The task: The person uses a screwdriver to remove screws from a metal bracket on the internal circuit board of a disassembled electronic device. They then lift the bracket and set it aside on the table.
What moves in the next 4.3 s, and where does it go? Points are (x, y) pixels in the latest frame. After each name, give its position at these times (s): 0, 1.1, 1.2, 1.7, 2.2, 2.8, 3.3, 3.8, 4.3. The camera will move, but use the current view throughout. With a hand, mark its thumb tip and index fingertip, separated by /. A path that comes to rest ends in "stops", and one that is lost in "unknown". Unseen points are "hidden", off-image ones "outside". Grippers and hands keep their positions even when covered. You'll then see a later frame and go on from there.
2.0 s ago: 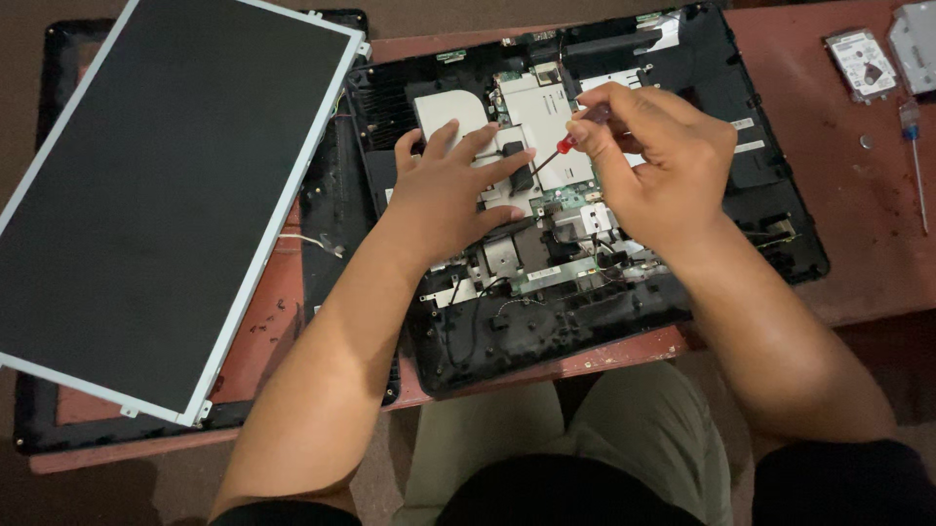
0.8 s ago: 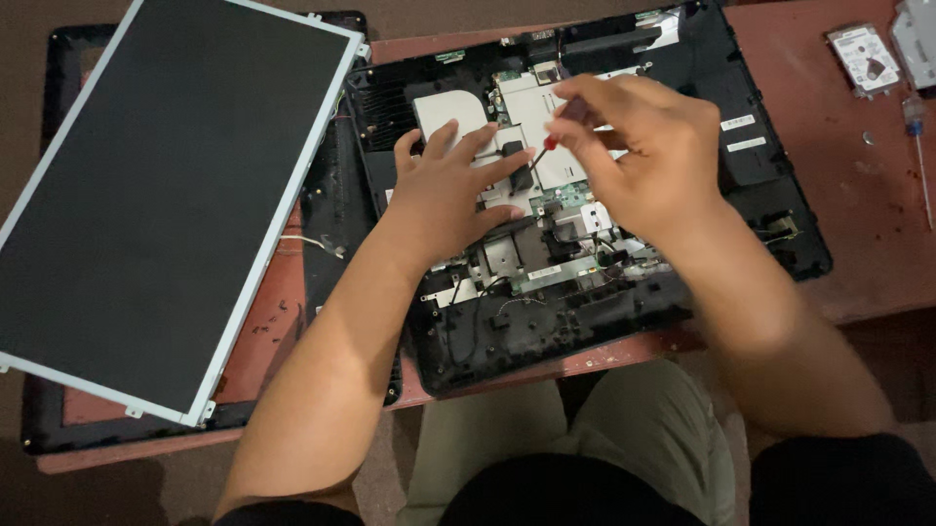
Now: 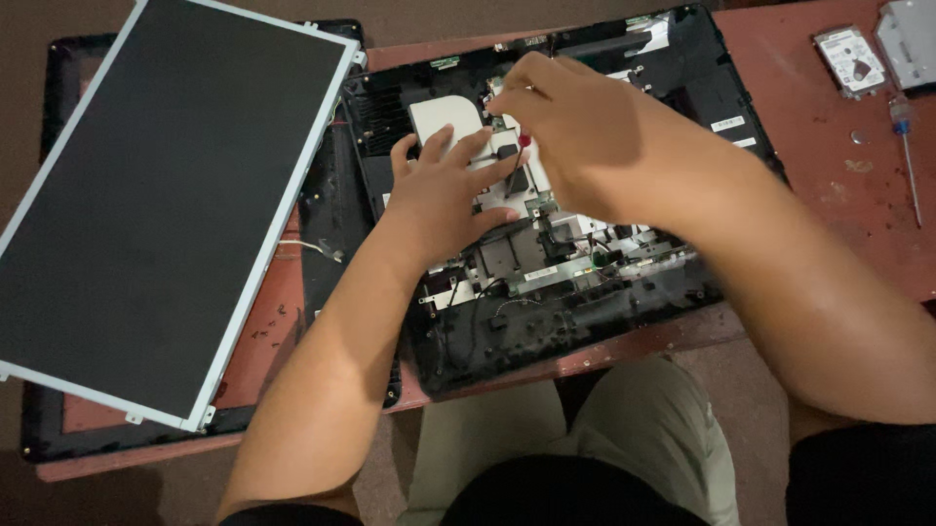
right hand: (527, 143)/(490, 101) (518, 94)/(520, 103) (510, 115)/(521, 84) (504, 111)/(513, 80) (504, 118)/(515, 93) (526, 127)/(498, 83) (526, 107)/(510, 89) (520, 113)/(507, 65) (514, 103)/(508, 96)

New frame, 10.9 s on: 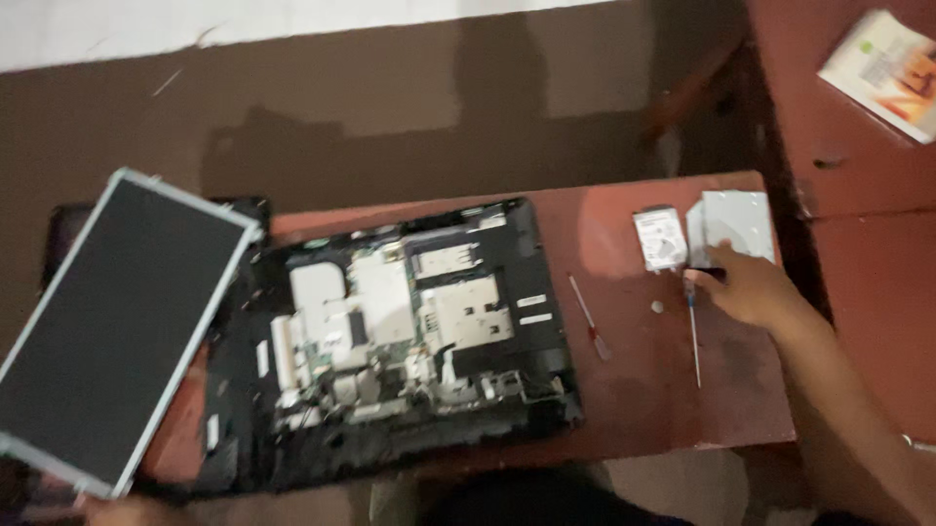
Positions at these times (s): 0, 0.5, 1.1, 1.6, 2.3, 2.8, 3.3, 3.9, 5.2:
red-collared screwdriver with clear handle: (589, 321) (597, 317) (521, 301) (410, 346) (400, 342) (394, 342) (362, 329) (353, 332) (369, 328)
left hand: (80, 490)/(99, 487) (89, 474)/(117, 470) (102, 473)/(105, 470) (84, 470)/(97, 473) (81, 473)/(91, 480) (66, 483)/(87, 485) (75, 481)/(91, 483) (84, 476)/(90, 478) (83, 474)/(97, 475)
right hand: (687, 272)/(703, 253) (590, 350)/(616, 333) (535, 322)/(546, 301) (403, 353)/(404, 345) (395, 349)/(397, 346) (383, 346)/(384, 341) (339, 337)/(326, 316) (338, 331)/(326, 302) (343, 329)/(337, 309)

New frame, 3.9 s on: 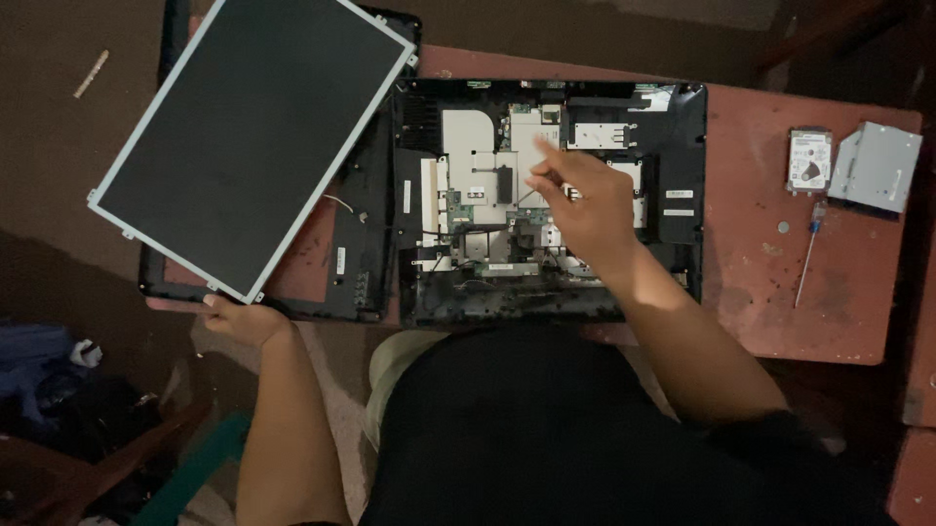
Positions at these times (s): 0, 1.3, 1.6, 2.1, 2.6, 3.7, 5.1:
red-collared screwdriver with clear handle: (532, 188) (538, 189) (529, 184) (528, 191) (533, 184) (535, 173) (551, 145)
left hand: (208, 298)/(204, 302) (212, 295)/(214, 301) (211, 297)/(212, 303) (215, 297)/(225, 297) (210, 298)/(210, 302) (214, 296)/(213, 301) (208, 298)/(202, 308)
right hand: (537, 180)/(537, 145) (527, 182)/(530, 159) (529, 186)/(515, 155) (533, 177)/(528, 160) (536, 177)/(523, 155) (545, 165)/(540, 132) (563, 141)/(568, 110)

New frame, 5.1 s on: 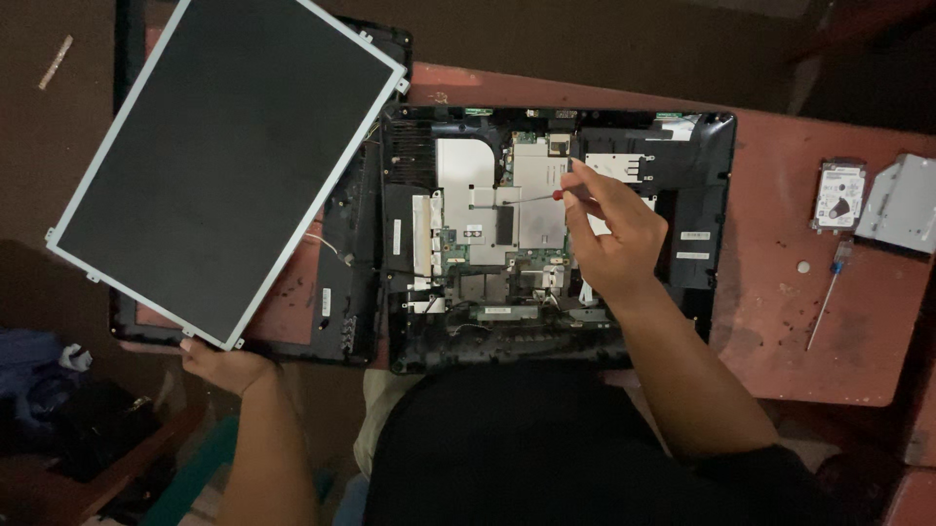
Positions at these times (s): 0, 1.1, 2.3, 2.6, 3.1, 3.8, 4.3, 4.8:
red-collared screwdriver with clear handle: (556, 194) (537, 201) (526, 204) stops
right hand: (570, 198)/(578, 167) (543, 204)/(538, 180) (514, 207)/(511, 188) (520, 207)/(509, 190) (516, 213)/(510, 182) (521, 205)/(519, 174) (528, 203)/(529, 180) (525, 208)/(517, 180)

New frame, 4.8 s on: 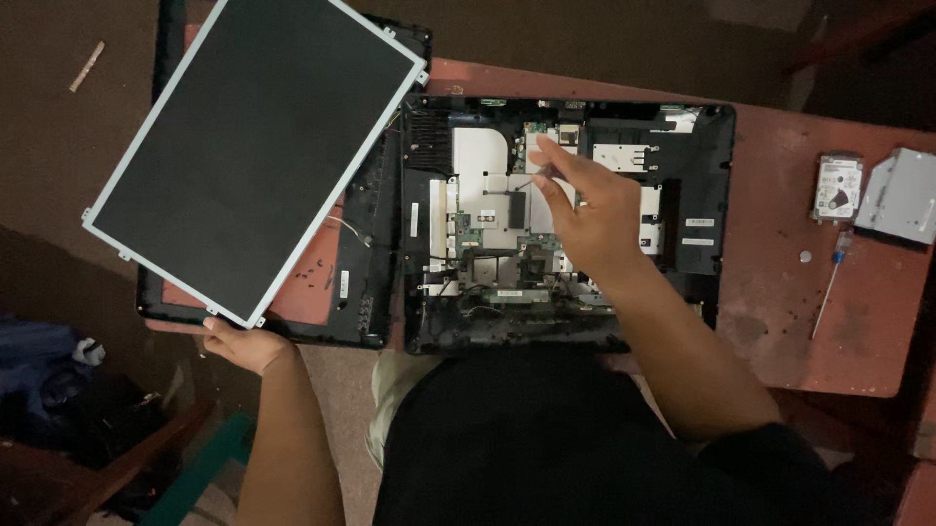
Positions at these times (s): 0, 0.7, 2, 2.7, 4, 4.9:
red-collared screwdriver with clear handle: (537, 175) (457, 195) (546, 226) (540, 233) (504, 223) (438, 324)
right hand: (539, 177)/(532, 149) (519, 186)/(512, 169) (551, 226)/(557, 213) (532, 229)/(536, 225) (532, 228)/(510, 217) (445, 311)/(444, 307)

